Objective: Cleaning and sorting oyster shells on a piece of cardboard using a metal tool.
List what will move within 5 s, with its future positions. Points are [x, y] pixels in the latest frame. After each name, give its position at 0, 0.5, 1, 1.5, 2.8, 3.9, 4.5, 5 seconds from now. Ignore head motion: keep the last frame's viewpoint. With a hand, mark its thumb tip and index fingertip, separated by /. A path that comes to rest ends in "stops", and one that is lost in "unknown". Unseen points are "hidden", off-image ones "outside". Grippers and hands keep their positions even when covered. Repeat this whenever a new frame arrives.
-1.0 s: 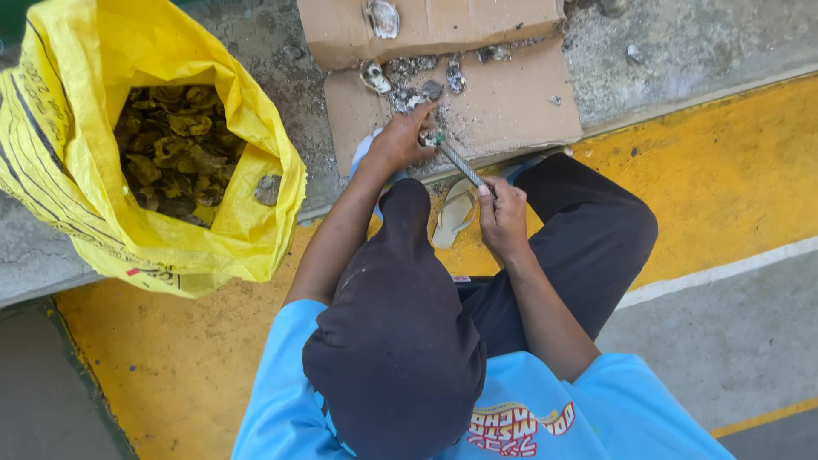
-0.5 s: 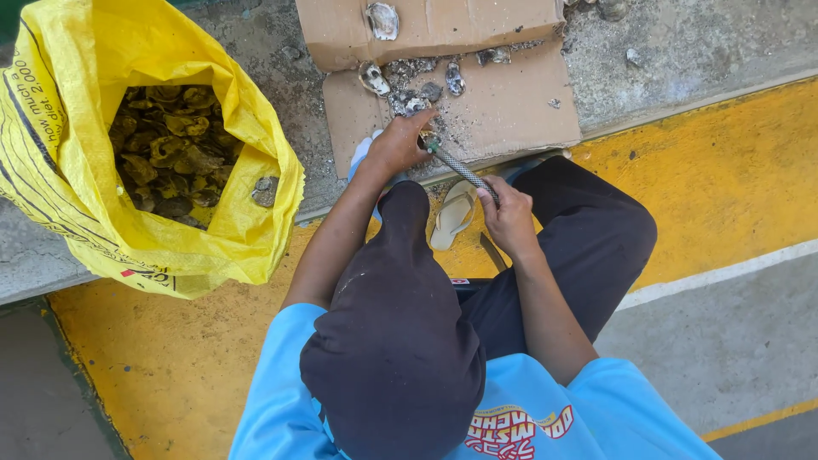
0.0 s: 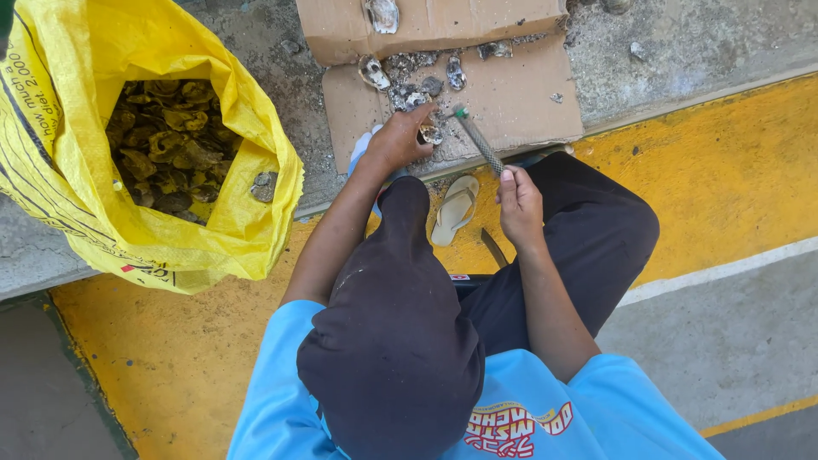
metal rod hammer with green tip: [482, 144] [465, 159] [478, 149] [475, 152] [465, 159] [477, 137] [467, 145] [483, 134]
oyster shell: [429, 133] [430, 134] [430, 131] [428, 137] [424, 133] [406, 102] stops
left hand: [429, 148]/[434, 103] [430, 149]/[435, 103] [434, 147]/[433, 103] [433, 151]/[429, 105] [429, 146]/[424, 98] [389, 98]/[414, 104] [392, 98]/[412, 105] [396, 97]/[412, 108]
right hand: [505, 172]/[496, 173] [496, 177]/[495, 174] [498, 181]/[498, 174] [500, 184]/[500, 180] [494, 180]/[493, 181] [494, 173]/[475, 177] [480, 177]/[478, 167] [497, 171]/[487, 169]

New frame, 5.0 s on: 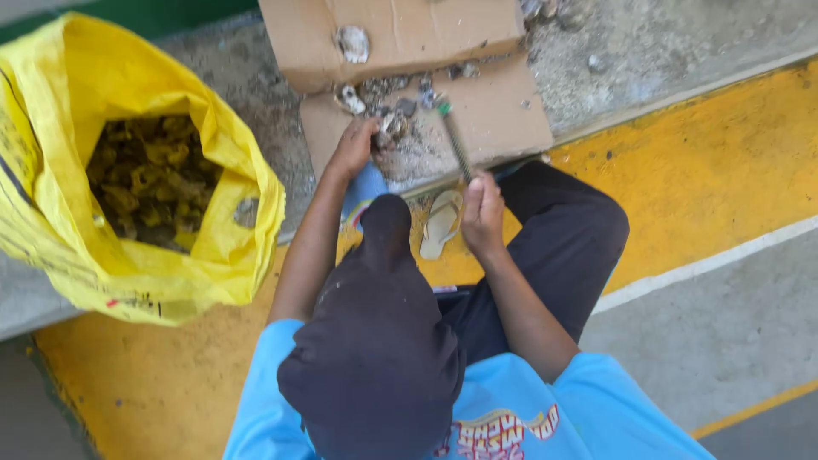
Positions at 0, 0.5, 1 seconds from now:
metal rod hammer with green tip: [458, 144] [509, 131] [496, 128]
oyster shell: [390, 126] [362, 45] [361, 37]
left hand: [375, 119]/[392, 127] [391, 54]/[380, 34] [409, 140]/[404, 104]
right hand: [475, 178]/[466, 178] [519, 167]/[498, 171] [509, 164]/[490, 167]

